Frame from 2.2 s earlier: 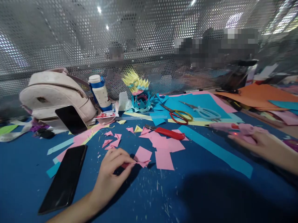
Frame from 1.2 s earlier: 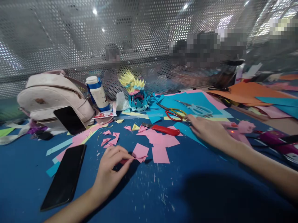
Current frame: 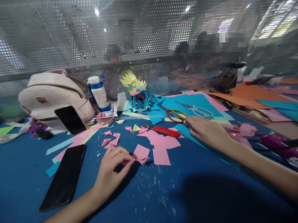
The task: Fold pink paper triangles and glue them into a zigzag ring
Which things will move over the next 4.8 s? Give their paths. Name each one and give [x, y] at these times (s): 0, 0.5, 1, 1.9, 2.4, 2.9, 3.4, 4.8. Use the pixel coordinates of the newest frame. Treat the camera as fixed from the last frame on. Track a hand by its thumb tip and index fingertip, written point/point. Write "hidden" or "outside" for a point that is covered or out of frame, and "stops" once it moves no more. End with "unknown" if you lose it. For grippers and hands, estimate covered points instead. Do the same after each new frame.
right hand: [190, 126]/[187, 127] [153, 140]/[154, 140] [145, 141]/[146, 137] [151, 144]/[151, 137] [152, 143]/[156, 137] [152, 143]/[156, 138] [151, 139]/[152, 137] [128, 126]/[126, 127]

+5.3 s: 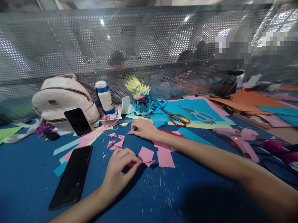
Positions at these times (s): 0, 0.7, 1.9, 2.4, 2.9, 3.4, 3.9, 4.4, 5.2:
folded pink paper triangle: [131, 132] [153, 142] [157, 150] [158, 139] [159, 145] [160, 147] [158, 146] [158, 152] [157, 152]
right hand: [132, 133]/[133, 132] [152, 143]/[149, 144] [156, 152]/[160, 153] [159, 142]/[156, 142] [156, 149]/[153, 145] [157, 148]/[155, 150] [156, 147]/[155, 152] [157, 154]/[155, 155] [155, 153]/[155, 152]

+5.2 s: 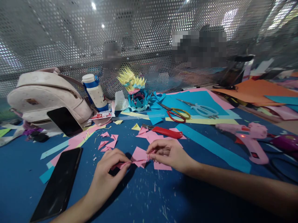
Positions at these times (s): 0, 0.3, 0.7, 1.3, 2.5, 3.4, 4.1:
folded pink paper triangle: [149, 157] [148, 159] [147, 160] [145, 163] stops
left hand: [129, 161]/[131, 165] [129, 161]/[130, 165] [129, 162]/[130, 166] [129, 163]/[131, 167] [131, 162]/[131, 168] [131, 159]/[130, 165] [140, 171]/[139, 157]
right hand: [148, 157]/[148, 155] [149, 158]/[150, 156] [149, 160]/[152, 161] [147, 162]/[150, 160] [145, 164]/[147, 160] [145, 159]/[148, 159] [145, 159]/[147, 159]

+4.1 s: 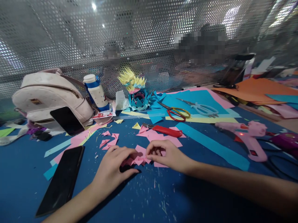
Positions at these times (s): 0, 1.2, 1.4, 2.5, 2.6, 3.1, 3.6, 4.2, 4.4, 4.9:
pink zigzag paper strip: [134, 161] [137, 161] [137, 161] [136, 166] [136, 166] [137, 168] [137, 169] stops
folded pink paper triangle: [146, 160] [147, 162] [147, 161] [145, 167] [145, 167] [145, 169] [145, 169] [145, 170] [148, 170] [145, 172]
left hand: [140, 168]/[139, 155] [136, 160]/[139, 160] [136, 159]/[139, 160] [141, 165]/[138, 167] [140, 164]/[138, 168] [140, 165]/[137, 169] [139, 165]/[138, 170] [140, 165]/[137, 170] [141, 167]/[140, 164] [143, 171]/[139, 169]
right hand: [146, 157]/[147, 157] [143, 159]/[147, 156] [144, 160]/[148, 157] [144, 165]/[146, 163] [143, 166]/[146, 163] [143, 168]/[146, 166] [144, 169]/[146, 167] [144, 170]/[146, 169] [146, 166]/[144, 165] [144, 173]/[144, 168]

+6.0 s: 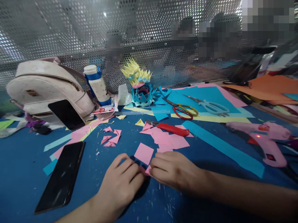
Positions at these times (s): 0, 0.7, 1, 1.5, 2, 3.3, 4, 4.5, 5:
left hand: [143, 172]/[144, 176] [143, 172]/[144, 177] [142, 172]/[144, 174] [145, 171]/[145, 173] [143, 172]/[144, 175] [148, 170]/[147, 173] [145, 167]/[145, 173] [145, 167]/[145, 173] [142, 165]/[147, 167]
right hand: [151, 171]/[157, 175] [150, 173]/[153, 171] [152, 174]/[152, 169] [153, 167]/[157, 171] [155, 167]/[156, 172] [153, 174]/[151, 171] [152, 174]/[151, 171] [154, 174]/[151, 172] [156, 170]/[151, 169]

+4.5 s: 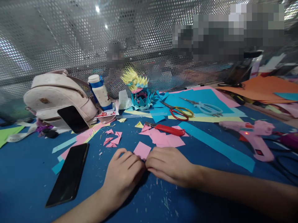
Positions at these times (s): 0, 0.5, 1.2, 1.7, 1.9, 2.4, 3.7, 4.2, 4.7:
pink hot glue gun: [252, 133] [252, 133] [252, 133] [252, 133] [252, 133] [252, 133] [252, 133] [253, 134] [203, 133]
pink zigzag paper strip: hidden hidden [128, 175] [133, 178] [132, 175] [131, 173] [134, 175] [132, 177] [133, 155]
folded pink paper triangle: hidden hidden [150, 158] [150, 159] [150, 157] [147, 162] [151, 164] [149, 163] [142, 149]
left hand: [143, 162]/[143, 169] [140, 160]/[144, 162] [143, 161]/[144, 153] [149, 169]/[154, 164] [148, 168]/[151, 166] [148, 164]/[151, 170] [149, 167]/[150, 177] [148, 167]/[149, 175] [135, 155]/[139, 160]
right hand: [150, 168]/[148, 168] [152, 164]/[148, 164] [149, 157]/[147, 158] [149, 158]/[148, 157] [149, 160]/[146, 157] [148, 163]/[148, 162] unknown

